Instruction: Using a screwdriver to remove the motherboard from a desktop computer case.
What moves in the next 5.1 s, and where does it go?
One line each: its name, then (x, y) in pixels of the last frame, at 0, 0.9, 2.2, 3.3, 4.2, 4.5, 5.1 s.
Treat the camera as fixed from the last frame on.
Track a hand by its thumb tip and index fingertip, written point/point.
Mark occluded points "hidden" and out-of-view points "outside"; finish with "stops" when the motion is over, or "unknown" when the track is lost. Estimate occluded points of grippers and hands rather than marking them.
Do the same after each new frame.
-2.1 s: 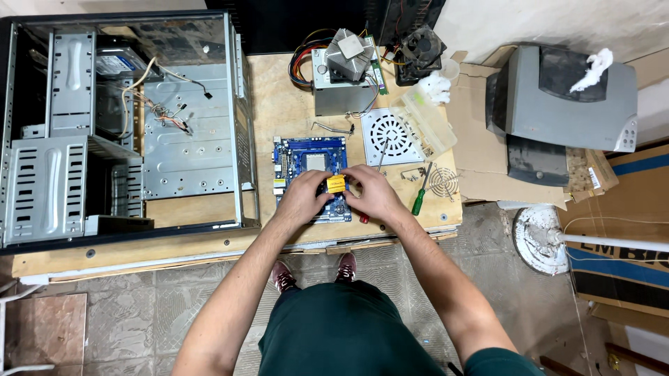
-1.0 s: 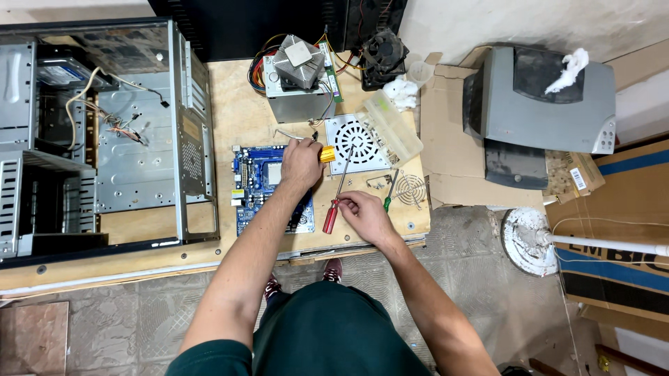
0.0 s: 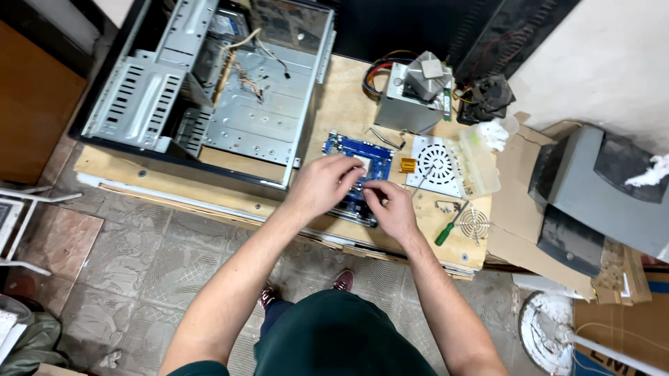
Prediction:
red-handled screwdriver: (417, 188) (417, 188) (410, 205) (148, 101) (111, 84) (107, 86) (96, 90)
left hand: (362, 170)/(365, 167) (228, 150)/(222, 157) (216, 149)/(204, 166) (55, 63)/(57, 32) (143, 137)/(154, 137) (146, 136)/(156, 135) (151, 140)/(159, 137)
right hand: (366, 192)/(361, 186) (244, 159)/(254, 153) (398, 214)/(405, 221) (161, 117)/(145, 98) (84, 61)/(96, 32) (79, 68)/(84, 37) (69, 66)/(73, 38)

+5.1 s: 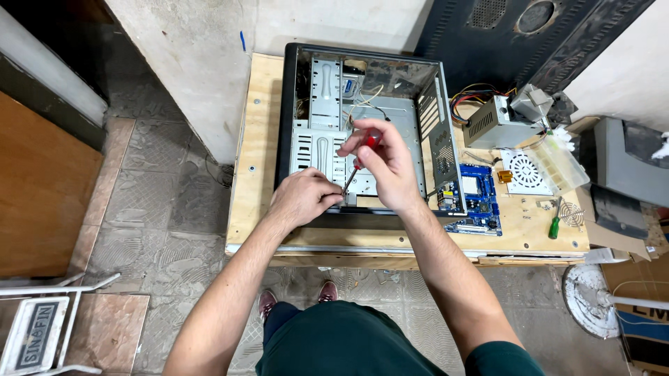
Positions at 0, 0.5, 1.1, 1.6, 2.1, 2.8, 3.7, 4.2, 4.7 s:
red-handled screwdriver: (359, 163) (351, 168) (347, 166) (346, 165) (353, 164) (349, 163) (348, 167) (343, 163) (343, 160)
right hand: (361, 147)/(356, 123) (364, 130)/(351, 142) (359, 123)/(346, 127) (359, 129)/(345, 147) (380, 132)/(351, 134) (372, 142)/(353, 135) (348, 151)/(357, 139) (328, 152)/(353, 134) (325, 151)/(347, 126)

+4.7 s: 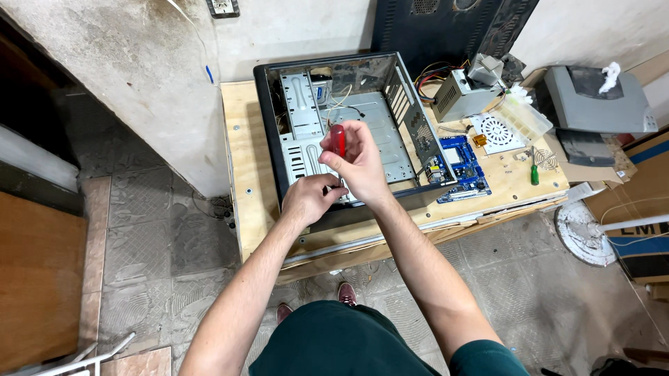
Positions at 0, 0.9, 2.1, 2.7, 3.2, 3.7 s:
right hand: (322, 155)/(335, 128) (329, 150)/(333, 122) (337, 145)/(332, 124) (332, 153)/(338, 125) (329, 159)/(341, 128) (337, 151)/(336, 130)

